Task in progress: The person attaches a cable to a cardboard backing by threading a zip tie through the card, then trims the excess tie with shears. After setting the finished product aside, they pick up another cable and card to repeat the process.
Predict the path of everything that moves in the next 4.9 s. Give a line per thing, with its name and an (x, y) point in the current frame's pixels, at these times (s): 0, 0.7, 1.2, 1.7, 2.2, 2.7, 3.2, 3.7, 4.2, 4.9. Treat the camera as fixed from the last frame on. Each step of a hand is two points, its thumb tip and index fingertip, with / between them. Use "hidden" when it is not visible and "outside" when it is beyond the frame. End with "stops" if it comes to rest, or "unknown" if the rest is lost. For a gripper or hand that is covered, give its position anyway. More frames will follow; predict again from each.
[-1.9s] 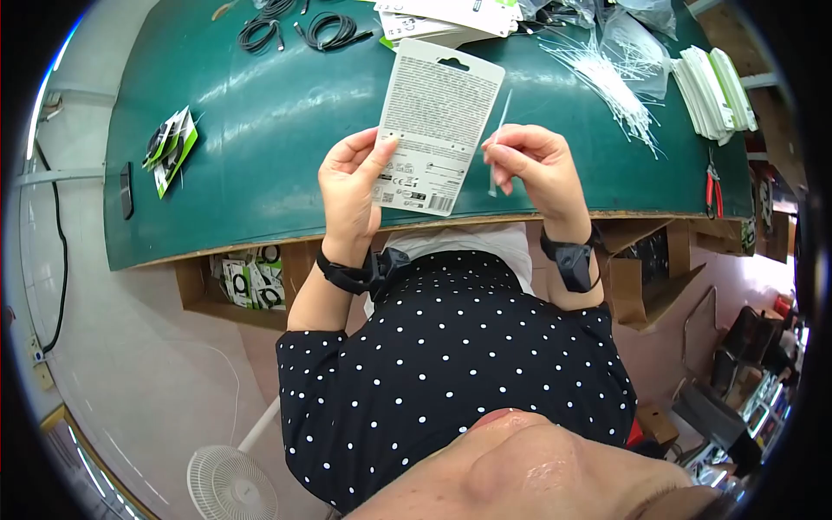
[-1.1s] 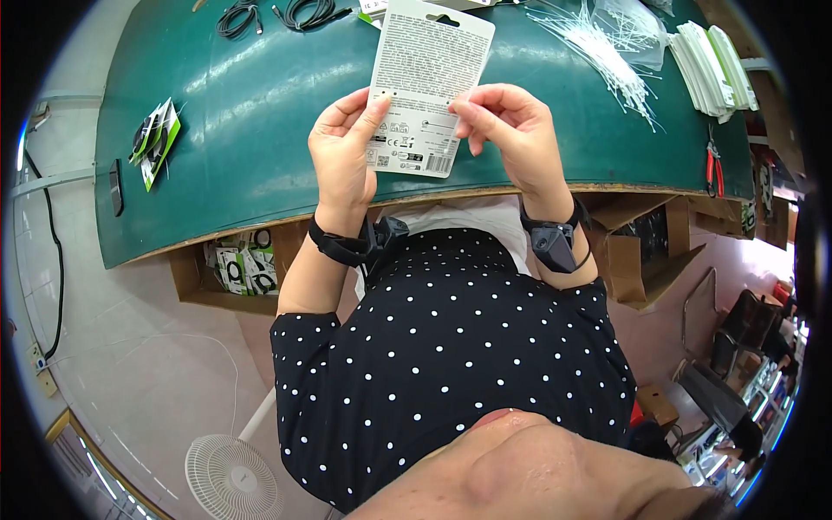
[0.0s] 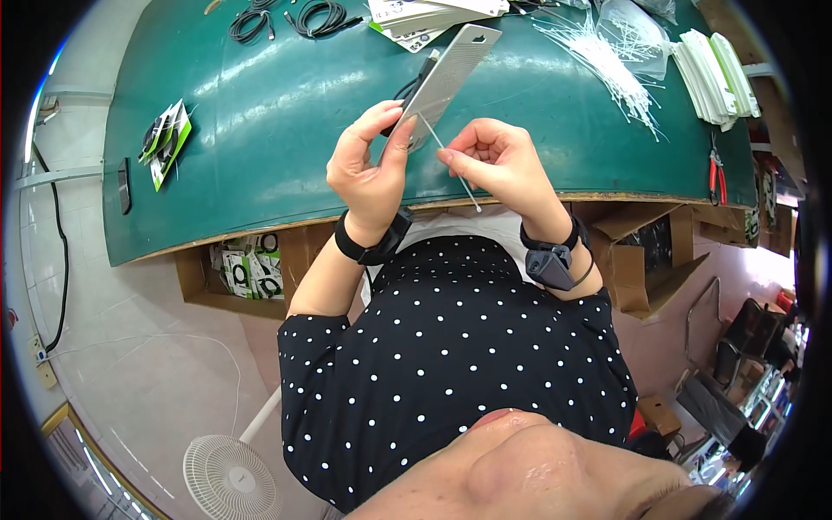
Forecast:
white and green cardboard backing card: (439, 88) (460, 111) (469, 152) (471, 204) (470, 216) (469, 235) (469, 235) (477, 236) (485, 237) (485, 263)
coiled black cable: (411, 91) (434, 108) hidden hidden hidden hidden hidden hidden (454, 227) (450, 238)
white zip tie: (449, 157) (448, 142) (452, 165) (473, 146) (468, 161) hidden hidden hidden hidden (470, 215)
left hand: (410, 124)/(393, 109) (430, 137)/(420, 122) (437, 141)/(436, 130) (459, 171)/(458, 168) (457, 183)/(458, 179) (459, 205)/(458, 193) (468, 211)/(459, 196) unknown
right hand: (443, 157)/(449, 156) (449, 146)/(451, 139) (465, 162)/(456, 150) (474, 160)/(470, 147) (479, 163)/(470, 143) (473, 200)/(475, 195) (481, 205)/(477, 197) (484, 206)/(475, 197) (550, 210)/(542, 205) (471, 214)/(466, 221)

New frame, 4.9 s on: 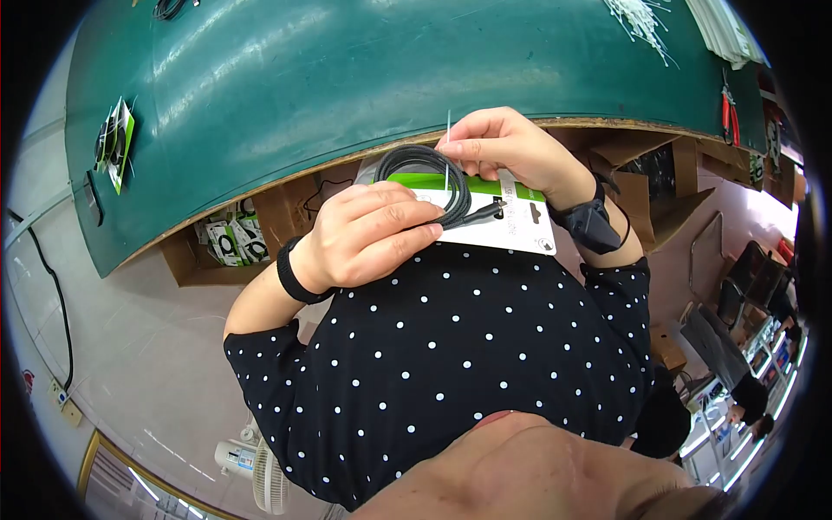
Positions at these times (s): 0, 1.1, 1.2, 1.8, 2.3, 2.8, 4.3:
white and green cardboard backing card: (468, 212) (473, 231) (473, 230) (469, 200) (474, 202) (477, 204) (477, 232)
coiled black cable: (421, 185) (443, 195) (443, 193) (443, 178) (433, 184) stops
white zip tie: (447, 151) (466, 202) (465, 198) (467, 136) (457, 166) (451, 175) (466, 222)
left hand: (420, 230)/(432, 224) (435, 242)/(448, 236) (435, 241)/(448, 235) (426, 204)/(429, 193) (430, 205)/(428, 189) (432, 206)/(429, 188) (436, 236)/(439, 231)
right hand: (448, 150)/(444, 159) (473, 209)/(475, 196) (474, 206)/(477, 193) (472, 137)/(478, 127) (469, 157)/(466, 153) (471, 166)/(464, 163) (496, 214)/(483, 204)

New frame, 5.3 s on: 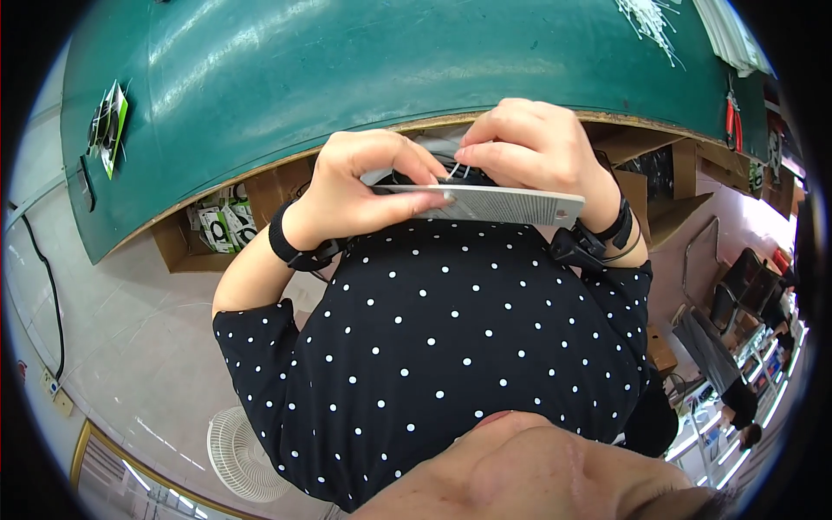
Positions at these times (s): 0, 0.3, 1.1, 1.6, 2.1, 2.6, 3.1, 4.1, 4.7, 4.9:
white and green cardboard backing card: (478, 204) (479, 199) (475, 206) (466, 161) (471, 180) (475, 208) (473, 224) (469, 257) (465, 269) (465, 261)
coiled black cable: (435, 174) hidden hidden hidden hidden (441, 169) (438, 178) (431, 196) (434, 206) (431, 200)
white zip tie: (459, 169) hidden hidden hidden (452, 128) (446, 166) (446, 184) (445, 223) (445, 251) (445, 244)
left hand: (435, 205)/(425, 191) (434, 195)/(422, 175) (435, 191)/(424, 174) (427, 147)/(411, 136) (431, 170)/(417, 154) (433, 199)/(420, 183) unknown
right hand: (484, 178)/(475, 159) (487, 185)/(492, 167) (489, 195)/(491, 174) (482, 141)/(473, 118) (474, 135)/(470, 120) (469, 155)/(459, 151) unknown

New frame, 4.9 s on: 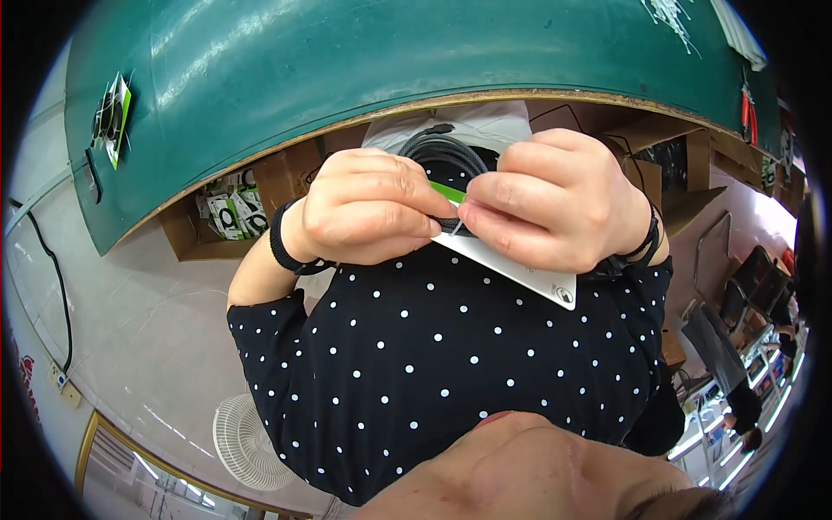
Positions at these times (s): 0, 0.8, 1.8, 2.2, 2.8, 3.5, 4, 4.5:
white and green cardboard backing card: (478, 244) (468, 196) (466, 108) (432, 45) outside (436, 14) stops
coiled black cable: (443, 179) (431, 157) hidden hidden hidden hidden hidden hidden
white zip tie: (458, 226) (445, 187) hidden hidden hidden (402, 18) (398, 15) hidden
left hand: (435, 229)/(430, 223) (427, 194)/(420, 181) (411, 101)/(396, 90) (374, 49)/(369, 46) (382, 37)/(364, 21) (395, 32)/(378, 18) (398, 31)/(381, 16) (397, 42)/(381, 24)
right hand: (498, 217)/(483, 209) (483, 183)/(464, 169) (502, 53)/(485, 62) outside (403, 22)/(402, 4) (421, 30)/outside (424, 23)/(415, 5) (427, 43)/(411, 25)

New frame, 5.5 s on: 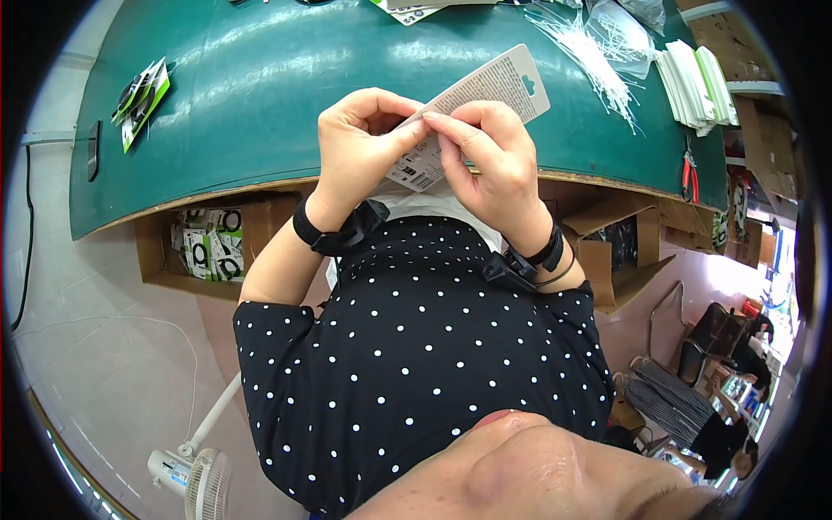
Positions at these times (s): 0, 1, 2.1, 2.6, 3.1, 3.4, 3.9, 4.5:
white and green cardboard backing card: hidden (468, 236) (469, 217) (468, 209) (470, 213) (469, 212) (472, 232) (472, 230)
coiled black cable: hidden (434, 199) (440, 187) stops
white zip tie: hidden (455, 185) (462, 169) (462, 159) (456, 169) (457, 164) (459, 202) (452, 218)
right hand: (448, 138)/(433, 118) (455, 179)/(465, 182) (468, 166)/(471, 154) (467, 143)/(470, 135) (461, 151)/(461, 146) (462, 165)/(462, 157) (471, 195)/(470, 183) (470, 212)/(467, 198)

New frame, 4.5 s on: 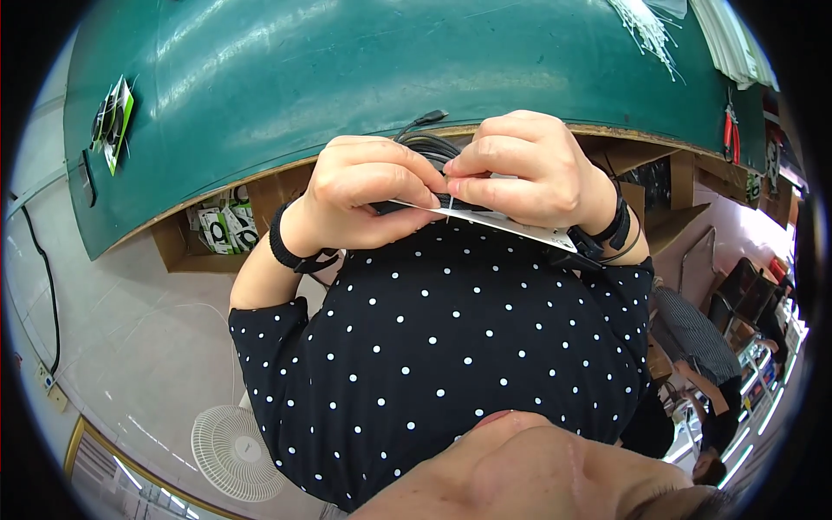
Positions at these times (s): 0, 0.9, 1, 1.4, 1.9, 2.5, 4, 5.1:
white and green cardboard backing card: (474, 218) (431, 75) (437, 64) (410, 29) (428, 45) (438, 72) (425, 124) (417, 128)
coiled black cable: (434, 165) (375, 55) (377, 44) (340, 18) (368, 33) (391, 59) (427, 114) (429, 111)
white zip tie: (450, 204) (395, 71) (403, 60) (397, 75) (413, 86) (445, 109) (444, 141) (444, 140)
left hand: (435, 208)/(426, 200) (391, 103)/(378, 96) (393, 87)/(382, 81) (374, 65)/(363, 62) (387, 68)/(376, 64) (404, 103)/(400, 100) (409, 96)/(411, 80) (405, 91)/(409, 74)
right hand: (473, 193)/(465, 179) (533, 91)/(538, 77) (447, 104)/(447, 91) (426, 120)/(422, 103) (415, 100)/(414, 96) (451, 124)/(446, 119) (442, 92)/(447, 78) (442, 86)/(443, 73)

